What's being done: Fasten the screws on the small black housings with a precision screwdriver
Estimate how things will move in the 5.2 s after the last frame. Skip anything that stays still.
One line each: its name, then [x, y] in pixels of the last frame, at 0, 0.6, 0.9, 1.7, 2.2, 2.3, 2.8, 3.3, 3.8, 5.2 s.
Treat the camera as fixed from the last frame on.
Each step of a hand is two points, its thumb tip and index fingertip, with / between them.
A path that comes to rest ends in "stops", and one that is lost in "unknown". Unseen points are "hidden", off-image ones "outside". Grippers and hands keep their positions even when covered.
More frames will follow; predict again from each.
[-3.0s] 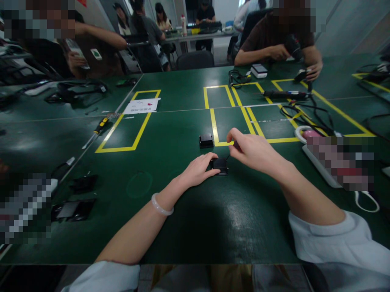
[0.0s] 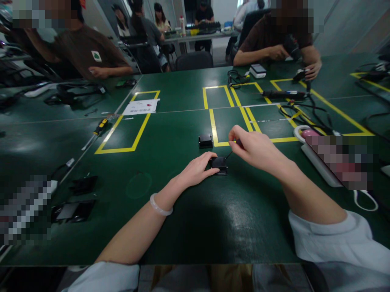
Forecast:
precision screwdriver: [233, 148] [234, 144] [226, 132] [217, 149] [214, 151] [214, 151] [216, 150] [218, 153] [231, 150] [232, 154]
black housing cover: [219, 163] [218, 162] [218, 161] [216, 161] [215, 162] [215, 163] [216, 164] [219, 165] [232, 162] [230, 167]
black housing base: [220, 171] [220, 171] [220, 171] [218, 173] [217, 173] [217, 173] [217, 174] [217, 174] [217, 174] [166, 167]
left hand: [220, 170]/[219, 160] [219, 169]/[219, 159] [219, 168]/[219, 158] [216, 167]/[213, 161] [218, 168]/[214, 162] [218, 168]/[215, 162] [217, 171]/[214, 163] [221, 173]/[220, 163] [212, 165]/[213, 154] [167, 175]/[175, 159]
right hand: [232, 142]/[231, 141] [231, 139]/[231, 138] [232, 135]/[227, 137] [221, 167]/[219, 158] [219, 166]/[216, 160] [218, 169]/[217, 160] [221, 173]/[219, 161] [224, 174]/[222, 163] [235, 170]/[236, 160] [234, 175]/[234, 162]

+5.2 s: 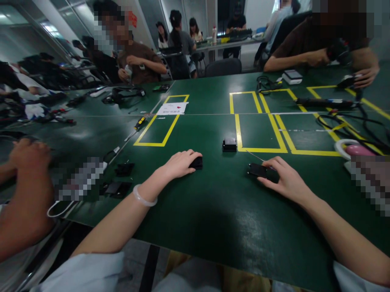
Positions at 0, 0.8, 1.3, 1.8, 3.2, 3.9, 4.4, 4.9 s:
precision screwdriver: [261, 159] [253, 163] [252, 164] [251, 165] [250, 167] [248, 170] [250, 166] [253, 165]
black housing cover: [257, 171] [252, 176] [251, 178] [250, 180] [255, 182] [253, 185] [240, 180] [152, 151]
black housing base: [197, 162] [146, 152] [143, 153] stops
left hand: [194, 170]/[202, 156] [142, 157]/[149, 147] [138, 157]/[146, 148] [136, 158]/[145, 149] [241, 190]/[246, 176] [245, 192]/[246, 180] [232, 185]/[235, 175] [153, 156]/[154, 147]
right hand: [261, 180]/[262, 168] [255, 184]/[257, 173] [254, 186]/[254, 174] [253, 187]/[254, 175] [252, 189]/[252, 178] [249, 192]/[249, 182] [251, 193]/[252, 177] [255, 187]/[256, 175]

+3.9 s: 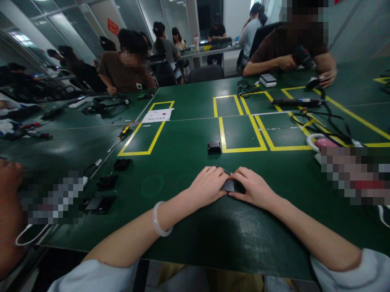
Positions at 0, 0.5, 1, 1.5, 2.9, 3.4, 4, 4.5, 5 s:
precision screwdriver: [229, 171] [231, 167] [233, 166] [234, 166] [234, 166] [233, 167] [234, 168] [234, 168] [236, 165]
black housing cover: [229, 186] [216, 182] [133, 161] [115, 160] [120, 160] stops
left hand: [227, 193]/[227, 180] [214, 188]/[217, 177] [135, 166]/[137, 157] [111, 164]/[116, 155] [114, 164]/[122, 156] [115, 158]/[119, 154] [118, 161]/[121, 158] [173, 154]/[174, 145] [216, 150]/[216, 138]
right hand: [231, 193]/[230, 182] [232, 193]/[233, 177] [235, 187]/[236, 175] [236, 186]/[236, 176] [237, 185]/[236, 176] [236, 184]/[235, 176] [236, 184]/[235, 177] [238, 182]/[235, 177] [242, 175]/[239, 174]

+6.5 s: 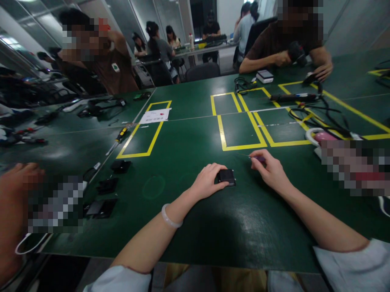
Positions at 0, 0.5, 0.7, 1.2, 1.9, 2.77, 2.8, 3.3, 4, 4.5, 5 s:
precision screwdriver: [258, 160] [257, 162] [251, 164] [250, 166] [242, 170] stops
right hand: [253, 160]/[251, 157] [254, 157]/[255, 160] [245, 162]/[247, 166] [244, 166]/[245, 169] [237, 173]/[238, 174] [235, 171]/[236, 173] [235, 171]/[236, 172] [234, 168]/[236, 168] stops

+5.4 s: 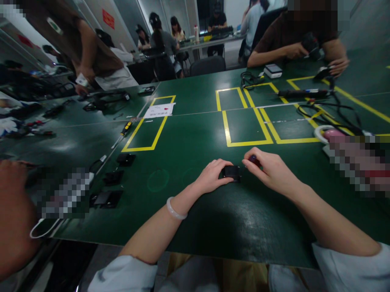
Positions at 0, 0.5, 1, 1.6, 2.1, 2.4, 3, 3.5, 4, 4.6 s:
precision screwdriver: [249, 161] [244, 165] [241, 161] [244, 164] [243, 163] [243, 163] [241, 163] [243, 164] [243, 165] [246, 164]

